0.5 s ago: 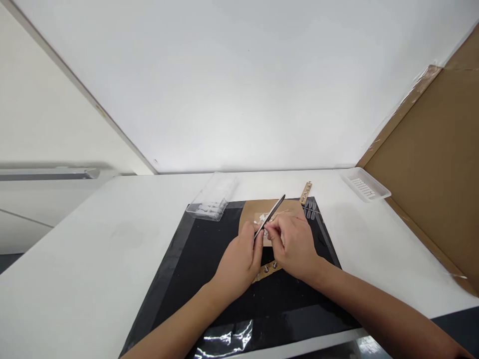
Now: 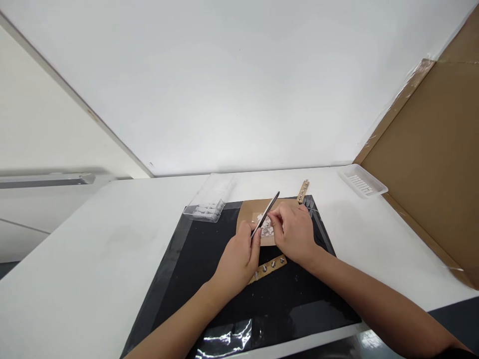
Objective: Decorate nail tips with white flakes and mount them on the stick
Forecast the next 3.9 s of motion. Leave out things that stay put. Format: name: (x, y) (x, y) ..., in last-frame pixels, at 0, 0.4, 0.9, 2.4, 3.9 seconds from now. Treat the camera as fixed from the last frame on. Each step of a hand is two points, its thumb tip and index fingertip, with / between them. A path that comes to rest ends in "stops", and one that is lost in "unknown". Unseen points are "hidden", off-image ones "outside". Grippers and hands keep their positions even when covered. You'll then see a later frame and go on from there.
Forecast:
left hand: (258, 231)/(260, 235) (258, 231)/(259, 236) (257, 228)/(259, 224) (258, 229)/(262, 224) (258, 230)/(263, 230)

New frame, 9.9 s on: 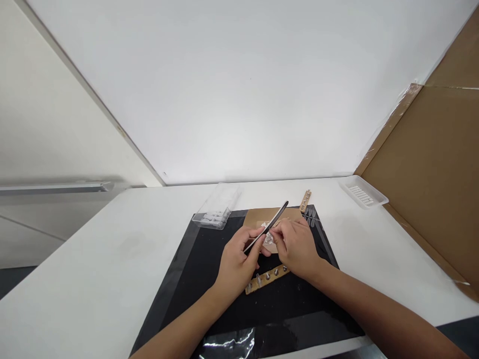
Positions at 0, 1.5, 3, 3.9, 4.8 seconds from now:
dark nail file: (266, 228) (267, 228) (250, 218) (227, 221) (229, 222)
left hand: (266, 236)/(268, 232) (267, 236)/(267, 233) (248, 226)/(247, 220) (240, 220)/(242, 222) (256, 231)/(264, 229)

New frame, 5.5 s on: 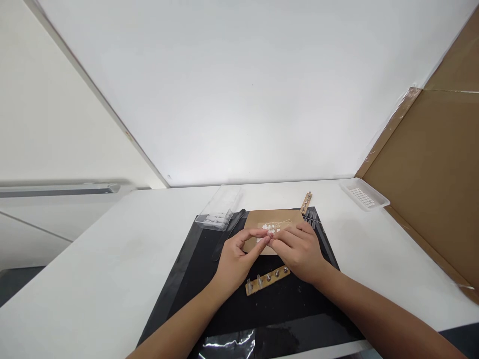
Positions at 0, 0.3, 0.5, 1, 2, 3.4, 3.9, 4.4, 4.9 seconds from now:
clear nail tip: (270, 237) (272, 239) (271, 239) (268, 238) (268, 272) (268, 273) (267, 273) hidden hidden
left hand: (268, 237)/(268, 234) (269, 239)/(267, 234) (269, 240)/(267, 234) (269, 240)/(266, 236) (253, 230)/(248, 230) stops
right hand: (273, 237)/(277, 248) (272, 239)/(281, 251) (269, 241)/(280, 247) (266, 243)/(271, 237) (264, 300)/(270, 268) (263, 300)/(270, 269) (265, 300)/(266, 270) (263, 293)/(271, 280) (262, 294)/(271, 281)

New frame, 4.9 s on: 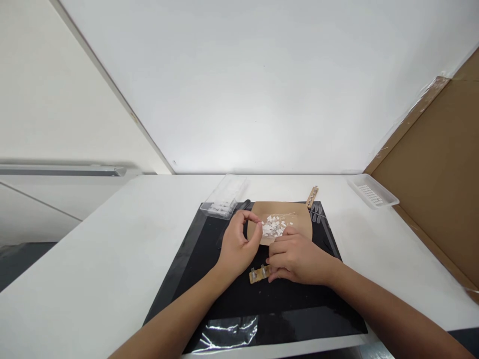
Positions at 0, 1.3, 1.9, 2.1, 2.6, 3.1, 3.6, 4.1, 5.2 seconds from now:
left hand: (257, 222)/(257, 220) (261, 222)/(260, 229) (250, 213)/(253, 224) (230, 204)/(231, 206) (236, 214)/(234, 211) (240, 209)/(241, 207) (249, 214)/(248, 212) (250, 215)/(248, 213) (253, 218)/(251, 216)
right hand: (265, 283)/(275, 271) (274, 272)/(269, 260) (274, 277)/(270, 268) (273, 277)/(269, 269) (274, 277)/(270, 266) (330, 194)/(325, 194) (324, 215)/(326, 210) (327, 224)/(324, 211) (332, 249)/(331, 240)

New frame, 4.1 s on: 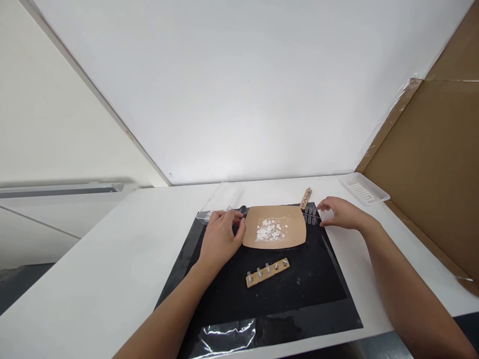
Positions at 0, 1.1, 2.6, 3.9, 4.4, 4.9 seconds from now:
small curved black piece: hidden hidden (307, 221) (305, 212) (304, 212) (291, 224)
right hand: (321, 224)/(318, 211) (326, 248)/(325, 239) (313, 222)/(311, 223) (310, 214)/(314, 212) (305, 209)/(302, 208) (294, 218)/(289, 217)

